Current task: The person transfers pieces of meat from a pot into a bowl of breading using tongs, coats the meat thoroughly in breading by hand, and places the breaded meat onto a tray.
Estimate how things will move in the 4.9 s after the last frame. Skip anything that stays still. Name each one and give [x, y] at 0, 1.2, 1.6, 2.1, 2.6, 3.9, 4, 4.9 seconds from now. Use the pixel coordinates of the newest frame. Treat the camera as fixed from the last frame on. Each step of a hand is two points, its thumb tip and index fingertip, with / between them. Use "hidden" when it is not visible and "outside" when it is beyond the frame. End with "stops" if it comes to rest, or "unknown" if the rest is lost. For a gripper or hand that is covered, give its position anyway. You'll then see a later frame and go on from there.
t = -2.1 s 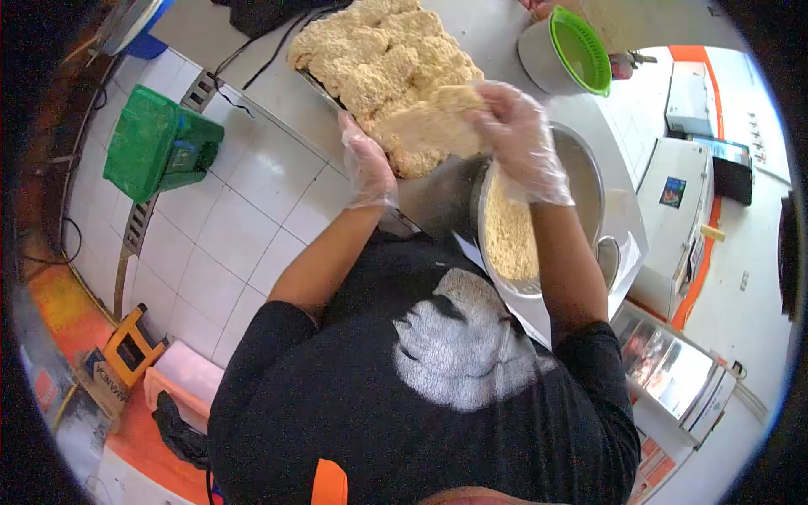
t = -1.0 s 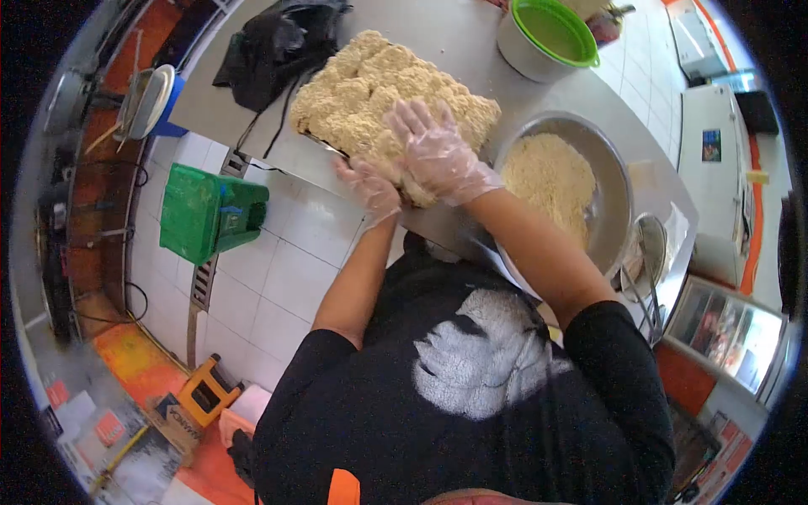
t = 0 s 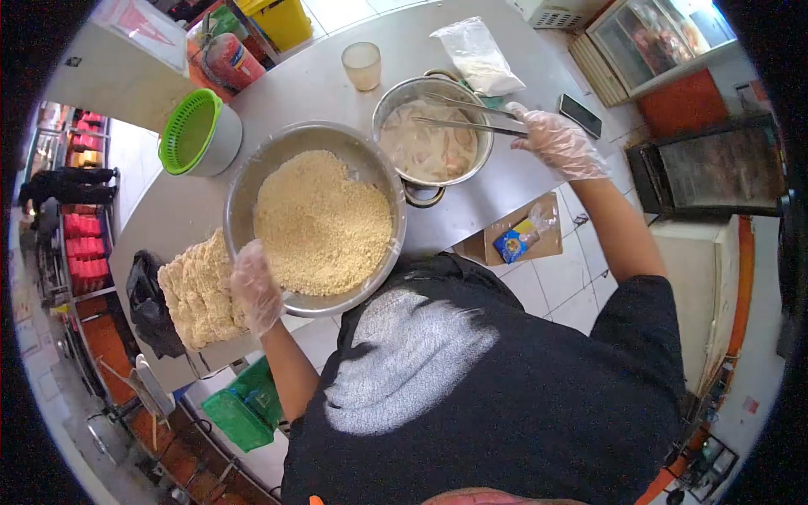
metal tongs: [486, 119] [486, 112] [481, 104] [470, 108] [482, 143] [502, 101] [495, 104] [489, 130]
piece of meat: hidden hidden hidden hidden hidden [432, 106] [422, 108] [317, 224]
left hand: [258, 253]/[257, 247] [302, 243]/[289, 244] [302, 247]/[287, 244] [296, 249]/[285, 245] [298, 247]/[289, 242] [322, 241]/[318, 241] [294, 243]/[293, 243] [250, 233]/[247, 240]
right hand: [518, 136]/[515, 112] [534, 130]/[527, 116] [516, 119]/[513, 94] [512, 110]/[506, 99] [522, 137]/[509, 130] [538, 134]/[533, 117] [532, 138]/[525, 120] [386, 189]/[384, 165]

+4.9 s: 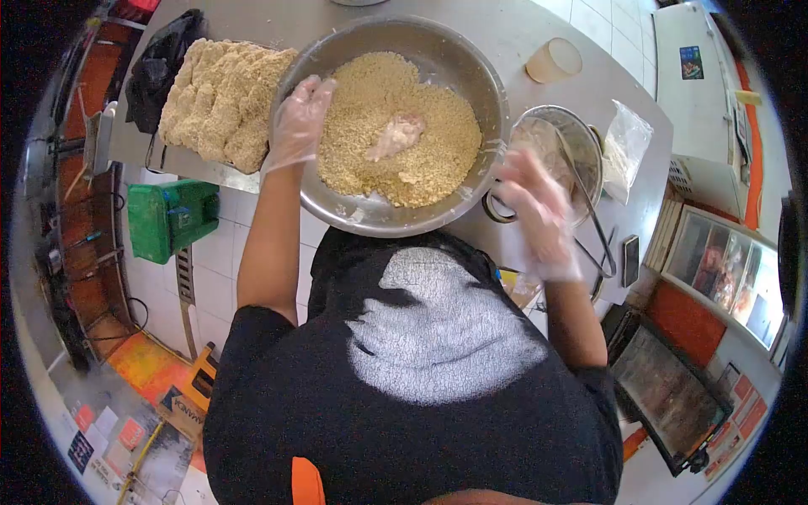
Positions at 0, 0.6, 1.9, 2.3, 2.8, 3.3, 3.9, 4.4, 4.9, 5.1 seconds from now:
piece of meat: [395, 136] [402, 115] hidden hidden [391, 125] [350, 119] hidden hidden hidden hidden
left hand: [330, 85]/[316, 86] [360, 84]/[363, 98] [327, 115]/[339, 104] [329, 113]/[344, 108] [321, 108]/[342, 108] [304, 96]/[325, 95] [284, 96]/[313, 93] [295, 101]/[322, 99] [289, 109]/[319, 105] [301, 115]/[324, 112]
right hand: [505, 189]/[513, 162] [451, 92]/[445, 98] [374, 141]/[377, 153] [382, 115]/[379, 124] [400, 134]/[409, 119] [419, 122]/[426, 101] [340, 113]/[346, 122] [334, 109]/[338, 118] [343, 145]/[342, 154] [340, 126]/[342, 125]

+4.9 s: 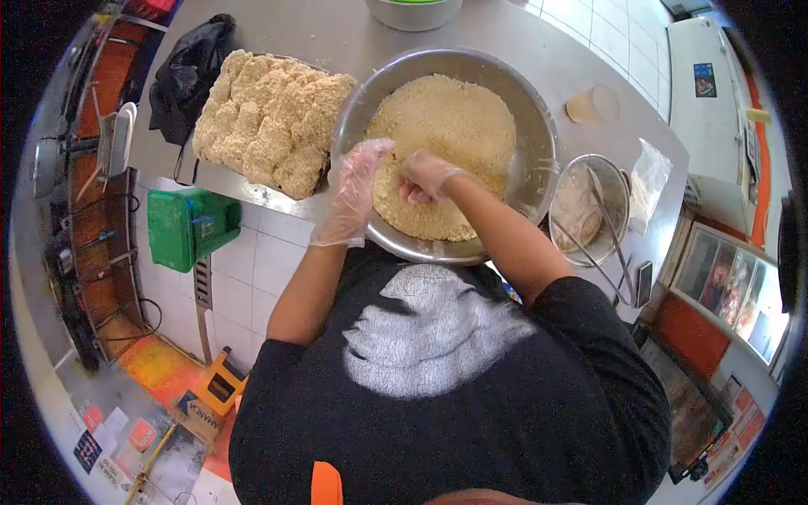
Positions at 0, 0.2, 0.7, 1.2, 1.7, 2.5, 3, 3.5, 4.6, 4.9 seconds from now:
large steel bowl of breading: [444, 155] [444, 155] [444, 155] [444, 155] [444, 155] [444, 155] [444, 155] [444, 155] [444, 159] [458, 166]
piece of meat: hidden hidden hidden [415, 159] [443, 144] [277, 178] [275, 166] [262, 183] [262, 183] hidden
left hand: [366, 153]/[388, 146] [375, 158]/[393, 154] [386, 186]/[399, 179] [266, 222]/[282, 218] [280, 184]/[288, 183] [266, 199]/[253, 188] [310, 211]/[289, 183] [311, 208]/[289, 180] [243, 161]/[247, 153] [252, 162]/[256, 152]
right hand: [398, 179]/[397, 187] [394, 158]/[395, 157] [411, 134]/[410, 131] [424, 153]/[419, 143] [453, 126]/[457, 108] [294, 158]/[298, 144] [294, 164]/[304, 132] [317, 198]/[304, 146] [414, 265]/[426, 253] [424, 276]/[439, 265]

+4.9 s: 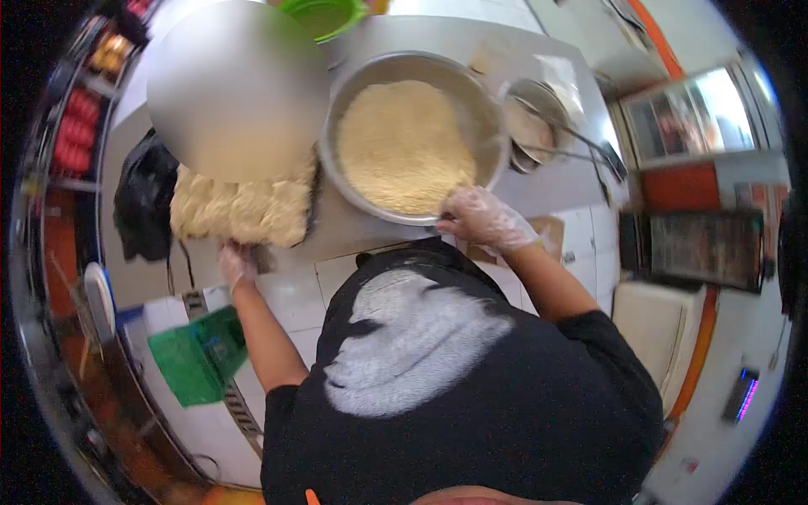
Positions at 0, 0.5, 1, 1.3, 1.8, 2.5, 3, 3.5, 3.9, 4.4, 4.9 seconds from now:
metal tongs: [568, 141] [556, 136] [538, 134] [542, 120] [551, 128] [550, 137] [560, 117] [554, 135] [568, 132] [569, 132] [551, 105]
tray of breaded meat: [244, 196] [257, 181] stops
piece of meat: hidden hidden hidden hidden hidden hidden hidden hidden [530, 108] [533, 109] [493, 92]
left hand: [236, 238]/[235, 230] [263, 261]/[263, 261] [365, 195]/[350, 192] [363, 195]/[345, 192] [336, 159]/[305, 161] [370, 134]/[351, 129] [377, 129]/[360, 127] [376, 135]/[359, 132] [379, 129]/[362, 127] [372, 137]/[357, 131] [358, 137]/[344, 133]
right hand: [441, 228]/[447, 215] [570, 150]/[563, 131] [576, 137]/[574, 129] [587, 137]/[586, 120] [599, 142]/[589, 132] [593, 144]/[585, 132] [605, 135]/[596, 122] [602, 153]/[596, 139] [608, 156]/[604, 141] [604, 162]/[601, 146] [589, 138]/[580, 118]

